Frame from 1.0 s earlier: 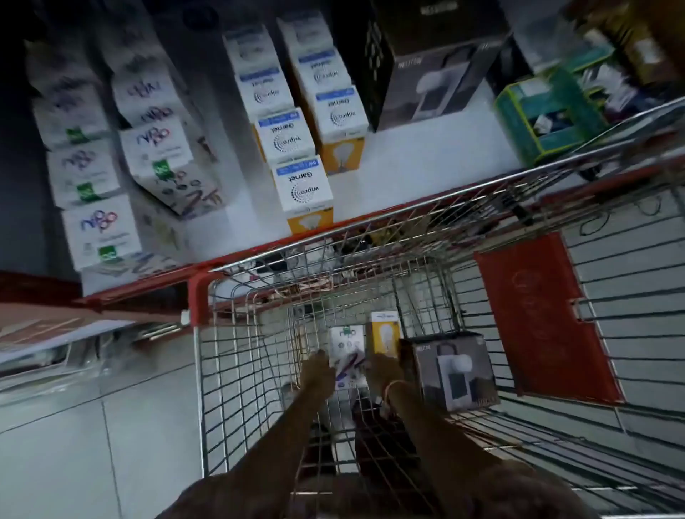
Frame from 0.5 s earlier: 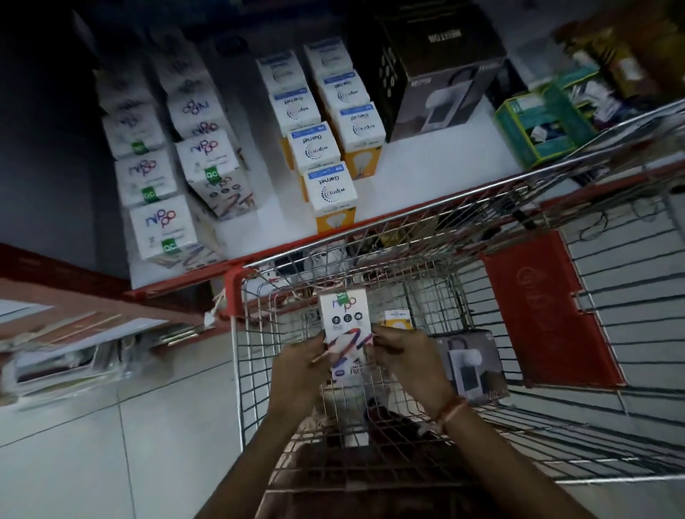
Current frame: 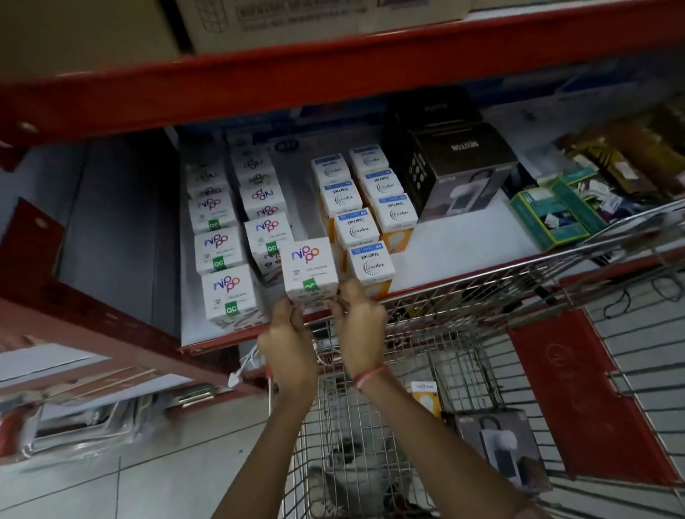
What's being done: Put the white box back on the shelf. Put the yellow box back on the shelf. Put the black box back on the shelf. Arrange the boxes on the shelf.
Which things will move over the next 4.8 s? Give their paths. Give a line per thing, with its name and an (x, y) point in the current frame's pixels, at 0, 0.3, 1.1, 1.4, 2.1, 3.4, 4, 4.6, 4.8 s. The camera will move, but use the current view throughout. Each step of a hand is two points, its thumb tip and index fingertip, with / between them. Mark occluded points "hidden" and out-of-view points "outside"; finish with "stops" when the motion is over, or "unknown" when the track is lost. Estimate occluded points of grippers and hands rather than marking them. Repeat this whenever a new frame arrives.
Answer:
white Nippo box: (310, 275) (306, 278) (306, 278) (306, 278) (306, 278) (306, 278) (303, 280) (293, 284) (289, 285)
yellow Wipro bulb box: (425, 398) (425, 398) (430, 389) (455, 296) (420, 256) stops
black Neuton box: (501, 449) (501, 449) (501, 449) (501, 449) (501, 449) (502, 216) stops
left hand: (292, 311)/(296, 312) (293, 325)/(284, 303) (417, 390)/(418, 391) (433, 329)/(432, 307) (441, 384)/(425, 369) (462, 258)/(452, 239) (240, 320)/(239, 259) (261, 318)/(258, 248) (357, 288)/(373, 231)
right hand: (327, 301)/(338, 285) (330, 311)/(338, 287) (442, 389)/(440, 376) (465, 324)/(468, 304) (497, 391)/(503, 385) (521, 254)/(552, 234) (326, 299)/(321, 240) (338, 289)/(343, 235) (413, 256)/(436, 233)

